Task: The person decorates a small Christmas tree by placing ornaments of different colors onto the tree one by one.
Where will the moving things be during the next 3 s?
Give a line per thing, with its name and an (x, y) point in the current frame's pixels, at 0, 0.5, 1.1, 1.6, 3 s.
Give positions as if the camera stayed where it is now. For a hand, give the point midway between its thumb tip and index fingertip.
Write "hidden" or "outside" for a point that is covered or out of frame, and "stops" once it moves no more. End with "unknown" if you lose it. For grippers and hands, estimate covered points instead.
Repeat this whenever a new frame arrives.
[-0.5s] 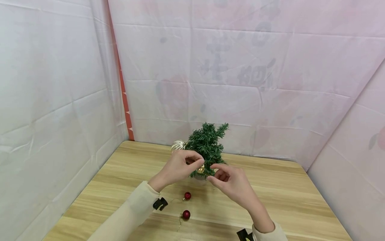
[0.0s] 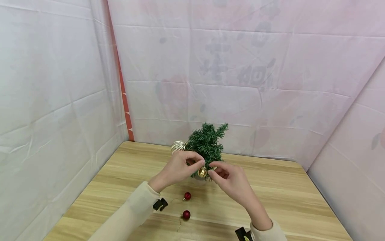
small gold ball ornament: (203, 172) (205, 173) (205, 171) (204, 168) (202, 158)
left hand: (209, 166) (210, 167) (208, 165) (206, 162) (206, 153)
right hand: (212, 172) (210, 171) (210, 169) (208, 165) (206, 154)

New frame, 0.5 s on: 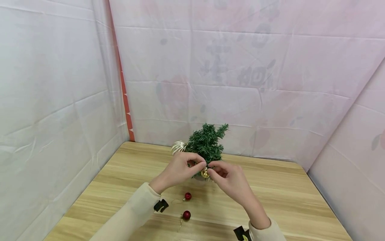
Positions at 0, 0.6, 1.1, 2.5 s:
small gold ball ornament: (205, 173) (205, 171) (204, 168) (203, 159)
left hand: (210, 167) (208, 165) (206, 162) (206, 153)
right hand: (211, 171) (210, 170) (209, 166) (207, 155)

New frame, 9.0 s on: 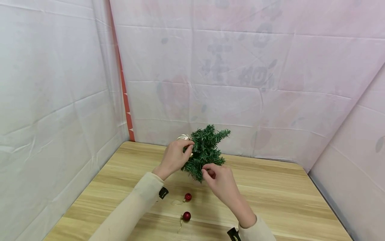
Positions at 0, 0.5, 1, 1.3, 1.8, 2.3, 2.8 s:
right hand: (206, 173) (205, 180) (203, 187) (203, 190) (201, 197) (198, 201) (199, 206)

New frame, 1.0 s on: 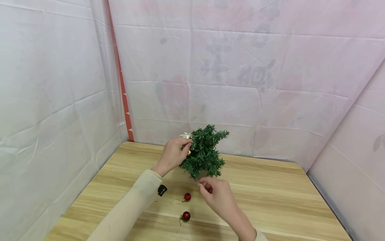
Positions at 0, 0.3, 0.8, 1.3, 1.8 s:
right hand: (202, 188) (201, 191) (199, 198) (197, 202) (198, 207)

